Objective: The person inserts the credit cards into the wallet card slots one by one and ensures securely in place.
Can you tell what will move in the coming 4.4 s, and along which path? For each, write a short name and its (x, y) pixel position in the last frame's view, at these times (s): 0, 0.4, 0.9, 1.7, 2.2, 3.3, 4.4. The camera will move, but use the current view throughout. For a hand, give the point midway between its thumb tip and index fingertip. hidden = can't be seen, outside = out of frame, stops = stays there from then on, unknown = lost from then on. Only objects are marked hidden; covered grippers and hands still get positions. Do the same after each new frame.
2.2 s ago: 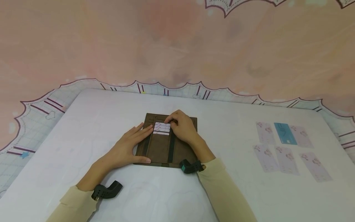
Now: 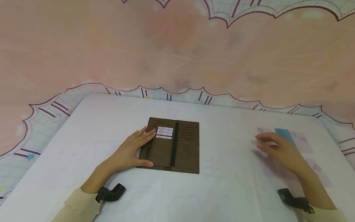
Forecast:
pale pink patterned card: (267, 163) (267, 163) (267, 163) (270, 161) (270, 155) (251, 136) (210, 116)
right hand: (252, 142) (260, 153) (262, 159) (260, 159) (260, 150) (253, 128) (212, 109)

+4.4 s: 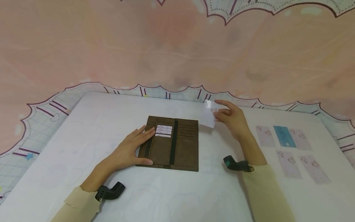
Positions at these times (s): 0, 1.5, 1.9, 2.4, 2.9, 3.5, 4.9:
pale pink patterned card: (209, 114) (172, 112) (170, 114) (168, 117) (166, 118) stops
right hand: (211, 107) (176, 107) (172, 108) (171, 110) (169, 112) (167, 114) (166, 116)

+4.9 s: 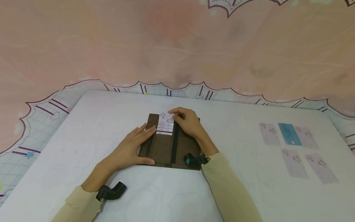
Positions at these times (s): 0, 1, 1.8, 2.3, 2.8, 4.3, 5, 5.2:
right hand: (167, 114) (168, 115) (168, 118) (168, 118) (169, 118) (213, 109) (263, 121) (265, 125)

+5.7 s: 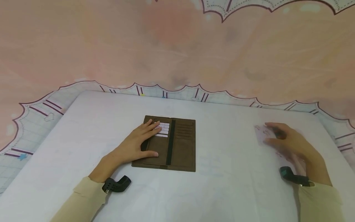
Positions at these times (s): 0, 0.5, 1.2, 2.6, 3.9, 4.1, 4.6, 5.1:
pale pink patterned card: (263, 134) (263, 134) (263, 134) (261, 128) (226, 114) (217, 113) (204, 115) (193, 122)
right hand: (261, 131) (259, 133) (255, 132) (260, 120) (225, 105) (217, 105) (202, 108) (191, 114)

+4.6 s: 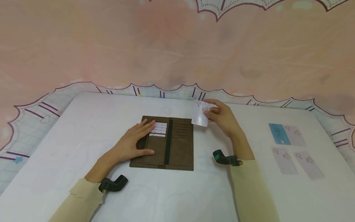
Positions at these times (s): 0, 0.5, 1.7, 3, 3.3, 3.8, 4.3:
pale pink patterned card: (201, 113) (190, 121) (182, 127) (181, 129) (182, 130) stops
right hand: (200, 107) (189, 113) (182, 119) (181, 121) (181, 121) (181, 123) (180, 124)

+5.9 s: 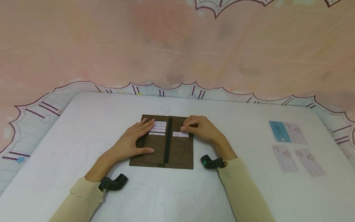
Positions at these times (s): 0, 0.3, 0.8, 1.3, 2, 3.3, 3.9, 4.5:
right hand: (178, 130) (179, 132) (180, 135) (180, 136) (182, 123) (277, 145) (283, 152) (278, 156)

